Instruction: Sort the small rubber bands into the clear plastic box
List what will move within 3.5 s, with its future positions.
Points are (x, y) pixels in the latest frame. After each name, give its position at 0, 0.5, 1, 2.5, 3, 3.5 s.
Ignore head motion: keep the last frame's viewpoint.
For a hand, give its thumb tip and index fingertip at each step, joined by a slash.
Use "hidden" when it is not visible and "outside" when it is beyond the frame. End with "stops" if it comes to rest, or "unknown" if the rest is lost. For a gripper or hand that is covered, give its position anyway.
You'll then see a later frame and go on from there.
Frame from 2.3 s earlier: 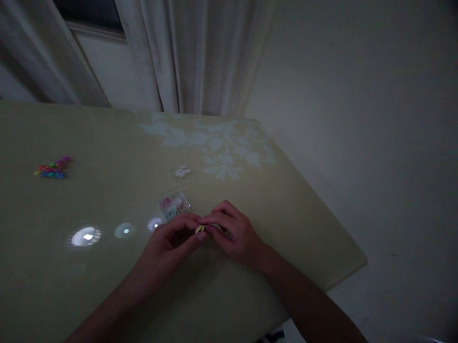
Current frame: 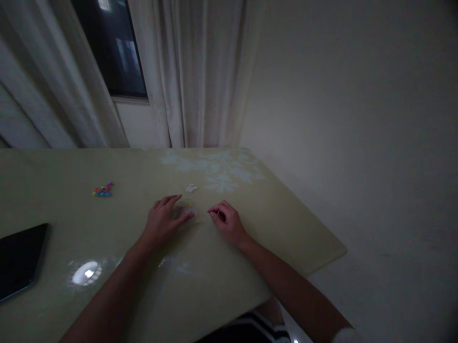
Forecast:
clear plastic box: (185, 211) (183, 218) (190, 222) (211, 216) (249, 187) (249, 187)
clear lid with white label: (191, 189) (191, 189) (193, 192) (210, 211) (250, 183) (250, 183)
bunch of small pastel bands: (185, 212) (183, 219) (189, 223) (210, 218) (249, 188) (249, 188)
left hand: (189, 211)/(183, 197) (180, 225)/(179, 206) (182, 229)/(184, 209) (196, 227)/(198, 204) (198, 233)/(206, 220) (195, 238)/(206, 233)
right hand: (211, 213)/(208, 213) (194, 201)/(190, 187) (197, 201)/(196, 194) (215, 214)/(209, 204) (182, 228)/(181, 208) (176, 251)/(183, 218)

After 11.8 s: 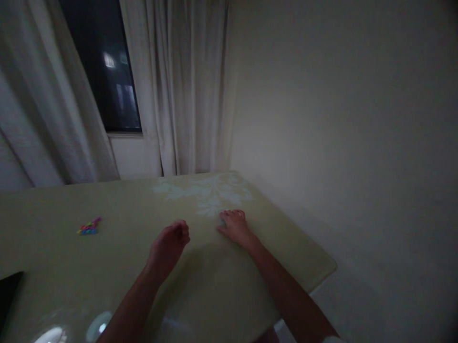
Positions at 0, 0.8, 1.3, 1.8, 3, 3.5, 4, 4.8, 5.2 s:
clear plastic box: (224, 222) (195, 256) (199, 252) (198, 257) (198, 260) (197, 261) (197, 261) (197, 255) (183, 244)
clear lid with white label: hidden (196, 251) (199, 246) (199, 250) (199, 252) (199, 253) (199, 252) (201, 248) (238, 217)
bunch of small pastel bands: hidden (194, 258) (198, 254) (198, 259) (197, 262) (197, 263) (196, 263) (195, 259) (182, 246)
left hand: (182, 230)/(183, 231) (191, 265)/(191, 247) (188, 262)/(187, 241) (190, 272)/(191, 248) (190, 275)/(191, 247) (189, 273)/(190, 249) (189, 273)/(191, 248) (190, 269)/(190, 243) (179, 251)/(176, 231)
right hand: (217, 227)/(217, 218) (196, 267)/(194, 244) (198, 269)/(195, 236) (200, 276)/(197, 242) (201, 278)/(196, 245) (200, 278)/(196, 245) (201, 278)/(196, 245) (201, 269)/(199, 238) (230, 223)/(237, 216)

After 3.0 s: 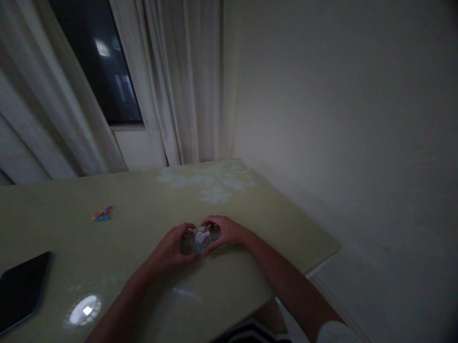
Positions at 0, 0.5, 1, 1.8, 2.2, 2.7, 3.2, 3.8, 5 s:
clear plastic box: (202, 241) (201, 242) (201, 242) (201, 237) (186, 227) (181, 221) (185, 226) (187, 227) (210, 202)
clear lid with white label: (203, 234) (203, 235) (203, 234) (205, 230) (241, 202) stops
bunch of small pastel bands: (202, 243) (201, 243) (201, 244) (200, 240) (186, 229) (178, 223) hidden hidden hidden
left hand: (196, 254)/(196, 230) (196, 253)/(196, 231) (195, 253)/(196, 231) (196, 249)/(195, 226) (185, 233)/(181, 216) (173, 229)/(178, 209) (171, 229)/(185, 211) (168, 225)/(182, 209) (200, 233)/(201, 223)
right hand: (206, 256)/(201, 228) (206, 256)/(201, 228) (207, 257)/(201, 228) (206, 249)/(203, 222) (233, 208)/(240, 201) (187, 227)/(191, 211) (181, 235)/(186, 220) (181, 235)/(188, 223) (213, 195)/(212, 201)

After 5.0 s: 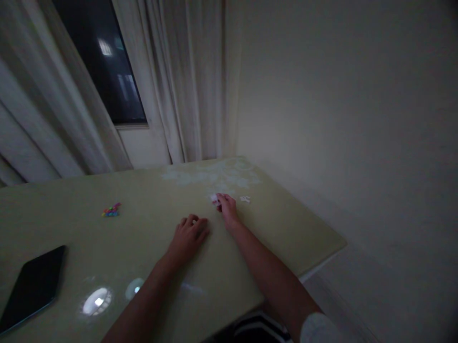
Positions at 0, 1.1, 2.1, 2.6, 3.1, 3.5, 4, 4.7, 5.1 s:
clear plastic box: (215, 199) (214, 199) (211, 207) (201, 217) (209, 204) (201, 215) (208, 209) (200, 215) (205, 210)
left hand: (206, 229)/(206, 220) (202, 218)/(201, 228) (202, 234)/(203, 226) (202, 231)/(200, 229) (198, 234)/(196, 222) (206, 234)/(200, 229) (198, 227)/(197, 222) (203, 228)/(201, 226) (197, 236)/(193, 222)
right hand: (218, 192)/(216, 198) (215, 193)/(215, 199) (213, 201)/(213, 207) (201, 209)/(202, 215) (211, 200)/(213, 207) (201, 208)/(202, 214) (210, 201)/(211, 208) (202, 206)/(202, 213) (206, 203)/(208, 210)

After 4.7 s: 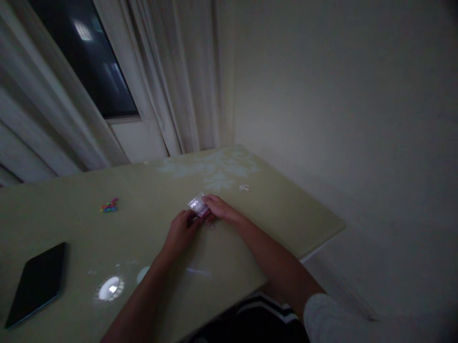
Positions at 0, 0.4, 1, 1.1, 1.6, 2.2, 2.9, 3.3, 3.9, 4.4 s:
clear plastic box: (199, 206) (204, 200) (199, 209) (203, 205) (201, 208) (207, 207) (202, 204) (203, 199) (177, 210) (180, 213)
left hand: (202, 218)/(201, 216) (197, 226)/(192, 212) (198, 239)/(196, 228) (198, 250)/(197, 228) (203, 223)/(201, 222) (194, 241)/(196, 225) (199, 221)/(201, 215) (195, 215)/(190, 206) (180, 215)/(169, 203) (179, 218)/(172, 205)
right hand: (201, 197)/(201, 204) (205, 194)/(207, 201) (199, 201)/(202, 207) (201, 199)/(205, 205) (199, 198)/(200, 204) (206, 199)/(210, 205) (202, 194)/(201, 203) (204, 193)/(205, 201) (204, 201)/(203, 202) (207, 208)/(208, 207)

